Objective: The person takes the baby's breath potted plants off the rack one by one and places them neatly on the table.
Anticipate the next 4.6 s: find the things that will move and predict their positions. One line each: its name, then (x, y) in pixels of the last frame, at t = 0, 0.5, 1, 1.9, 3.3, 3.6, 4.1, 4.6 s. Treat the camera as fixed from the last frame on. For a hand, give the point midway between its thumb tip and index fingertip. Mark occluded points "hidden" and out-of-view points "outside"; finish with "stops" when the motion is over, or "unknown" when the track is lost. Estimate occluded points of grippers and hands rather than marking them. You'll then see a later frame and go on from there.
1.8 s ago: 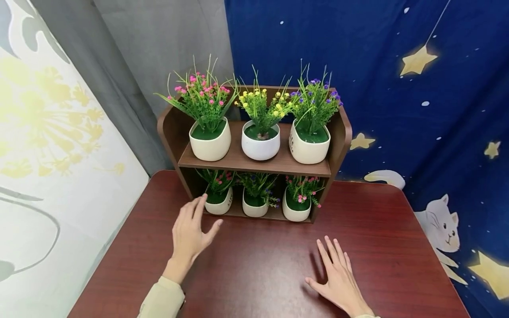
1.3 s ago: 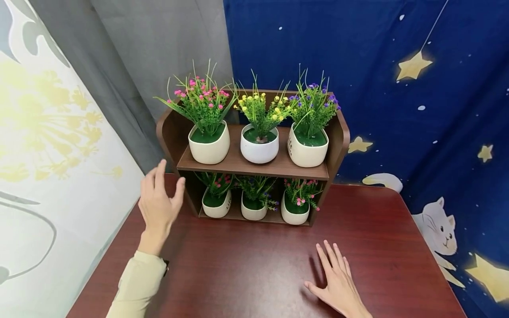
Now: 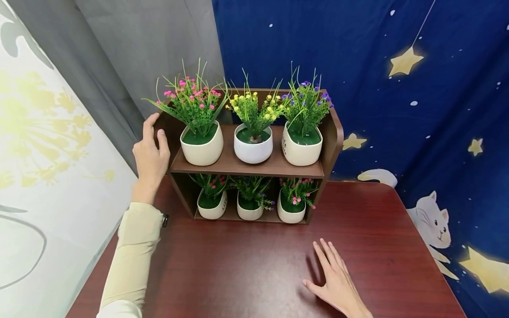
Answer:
pink-flowered plant in cream pot: (200, 133) (200, 133) (200, 133) (200, 133) (200, 133) (200, 133) (201, 132) (200, 144)
right hand: (305, 264) (298, 252) (295, 229) (249, 187) (188, 145) (194, 138) (197, 139) (200, 154)

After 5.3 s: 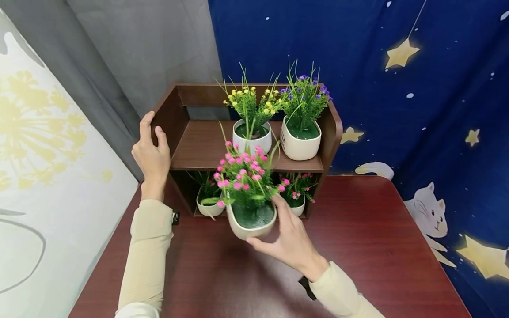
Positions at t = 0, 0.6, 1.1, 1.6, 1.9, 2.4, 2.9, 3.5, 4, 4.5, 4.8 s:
pink-flowered plant in cream pot: (250, 202) (329, 235) (355, 229) (358, 221) (357, 219) (350, 212) (337, 195) (331, 193) stops
right hand: (253, 217) (328, 249) (356, 245) (359, 236) (356, 230) (349, 223) (336, 205) (329, 203) (326, 201) (336, 208) (336, 219)

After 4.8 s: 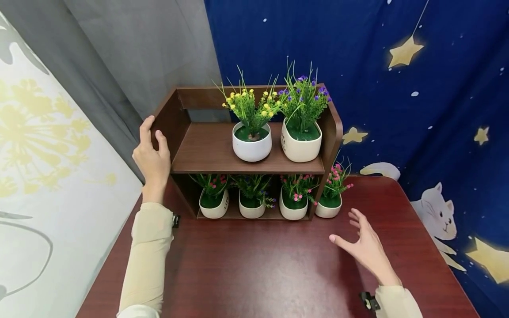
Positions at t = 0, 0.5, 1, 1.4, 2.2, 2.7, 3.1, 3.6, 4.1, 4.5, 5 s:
yellow-flowered plant in round white pot: (252, 131) (252, 131) (252, 131) (252, 131) (251, 131) (250, 135) (249, 151) (256, 168) (254, 188) (262, 205) (278, 220)
right hand: (338, 222) (295, 210) (263, 163) (255, 148) (252, 140) (251, 146) (251, 162) (259, 180) (258, 198) (269, 215) (283, 232)

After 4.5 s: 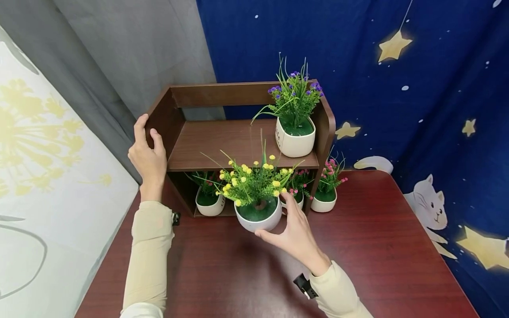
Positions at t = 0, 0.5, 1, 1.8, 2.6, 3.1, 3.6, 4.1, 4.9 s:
yellow-flowered plant in round white pot: (258, 201) (274, 215) (300, 226) (352, 228) (370, 203) (366, 188) (359, 184) stops
right hand: (265, 210) (280, 226) (304, 238) (353, 241) (372, 215) (366, 200) (360, 195) stops

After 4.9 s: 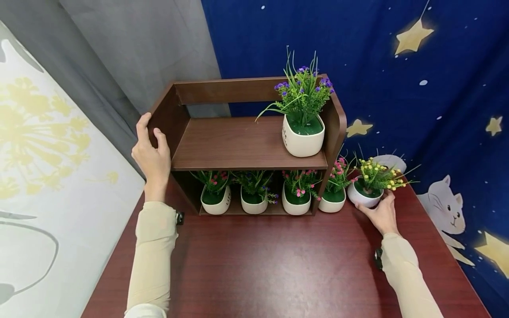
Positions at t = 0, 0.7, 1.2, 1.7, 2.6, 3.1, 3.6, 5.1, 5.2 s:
purple-flowered plant in cream pot: (304, 125) (304, 125) (304, 125) (304, 125) (297, 120) (294, 127) (294, 148) (425, 209) (427, 211)
right hand: (370, 197) (368, 214) (317, 190) (301, 152) (297, 128) (295, 136) (298, 159) (429, 230) (432, 230)

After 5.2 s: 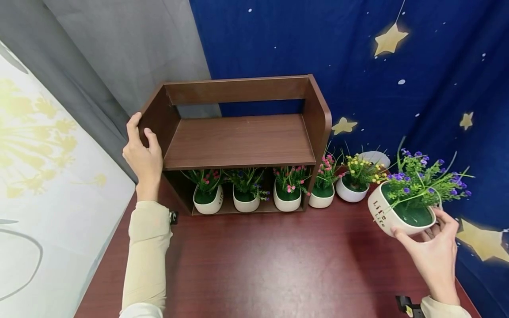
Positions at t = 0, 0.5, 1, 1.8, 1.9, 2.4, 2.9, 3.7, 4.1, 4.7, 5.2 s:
purple-flowered plant in cream pot: (408, 202) (414, 204) (412, 203) (405, 196) (403, 195) (398, 188) (394, 185) stops
right hand: (411, 219) (416, 220) (416, 217) (409, 208) (406, 207) (401, 202) (398, 196) (396, 195) (397, 202) (337, 218) (297, 220)

